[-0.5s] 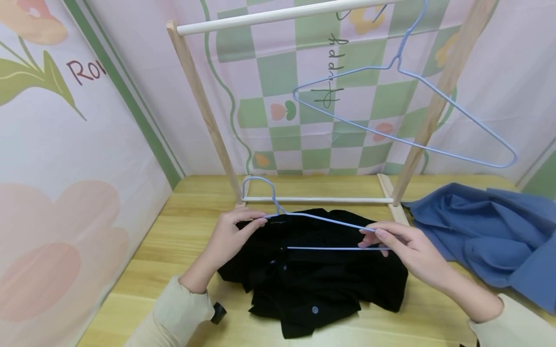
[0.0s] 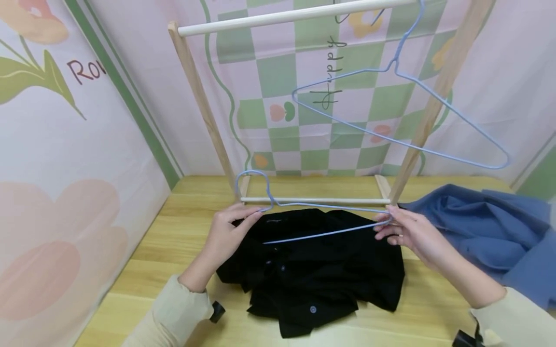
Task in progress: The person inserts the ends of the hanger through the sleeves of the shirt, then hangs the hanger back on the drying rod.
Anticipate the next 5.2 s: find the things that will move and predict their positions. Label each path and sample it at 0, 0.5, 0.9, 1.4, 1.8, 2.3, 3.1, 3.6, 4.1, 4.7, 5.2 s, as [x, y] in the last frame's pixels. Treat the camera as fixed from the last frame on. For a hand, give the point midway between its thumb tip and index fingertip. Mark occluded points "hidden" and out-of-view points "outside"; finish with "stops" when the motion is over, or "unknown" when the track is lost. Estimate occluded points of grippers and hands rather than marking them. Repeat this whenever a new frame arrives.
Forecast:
light blue wire hanger: [276, 205] [269, 198] [263, 201] [273, 200] [274, 200] [282, 206] [289, 200] [290, 195] [287, 187] [306, 200] [295, 188]
black button-up shirt: [311, 270] [311, 267] [311, 266] [315, 264] [318, 260] [321, 255] [325, 250] [325, 250] [315, 250] stops
left hand: [274, 213] [273, 205] [274, 205] [282, 205] [283, 204] [292, 211] [298, 204] [300, 197] [297, 190] [315, 203] [304, 191]
right hand: [394, 212] [366, 241] [375, 238] [407, 223] [420, 210] [435, 191] [469, 195] [461, 217] [411, 254] [372, 245] [357, 253]

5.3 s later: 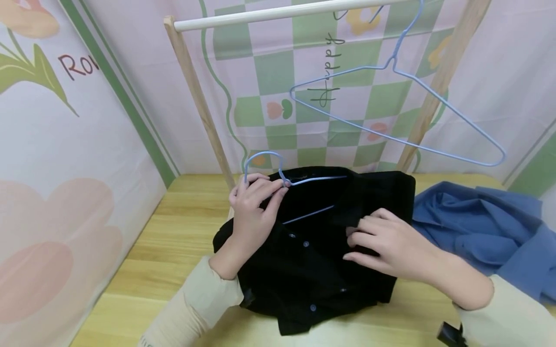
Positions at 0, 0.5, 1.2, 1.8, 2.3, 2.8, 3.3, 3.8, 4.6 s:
light blue wire hanger: [289, 184] [285, 184] [297, 198] [300, 196] [317, 179] [314, 184] [294, 174] [288, 153] [286, 149]
black button-up shirt: [314, 246] [313, 246] [315, 253] [314, 254] [317, 247] [317, 249] [312, 243] [309, 232] [310, 228]
left hand: [299, 188] [295, 189] [308, 203] [298, 196] [273, 194] [273, 193] [268, 186] [257, 166] [240, 173]
right hand: [361, 251] [393, 213] [364, 198] [368, 203] [376, 191] [378, 203] [380, 194] [391, 185] [397, 179]

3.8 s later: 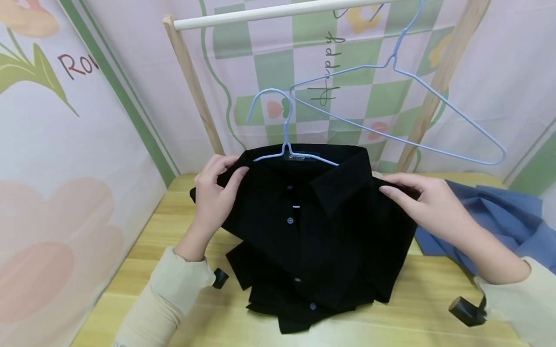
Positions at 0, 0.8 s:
left hand: [257, 165] [240, 172]

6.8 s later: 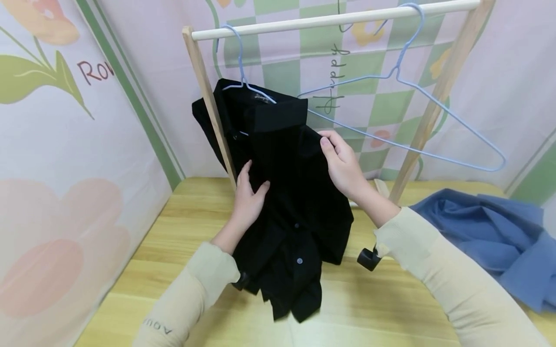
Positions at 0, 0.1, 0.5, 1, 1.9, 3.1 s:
left hand: [271, 170] [272, 172] [285, 180] [316, 196] [370, 212] [409, 222]
right hand: [329, 137] [330, 139] [336, 146] [345, 155] [373, 179] [469, 195]

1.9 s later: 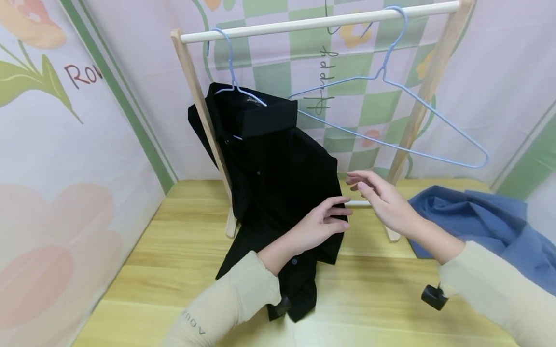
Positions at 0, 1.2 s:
left hand: [361, 211] [400, 219]
right hand: [363, 178] [456, 192]

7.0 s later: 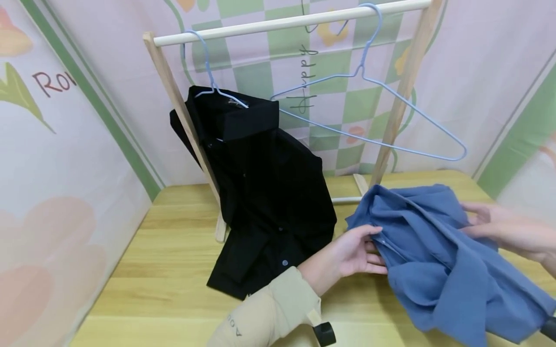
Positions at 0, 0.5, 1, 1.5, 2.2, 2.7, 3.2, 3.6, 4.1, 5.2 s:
blue shirt: [445, 258] [422, 261] [387, 272] [356, 275] [320, 272] [324, 270] [323, 270] [320, 267] [321, 268] [331, 262]
left hand: [398, 232] [383, 237] [359, 251] [336, 256] [306, 240] [294, 244] [284, 218] [306, 209] [300, 214] [290, 234]

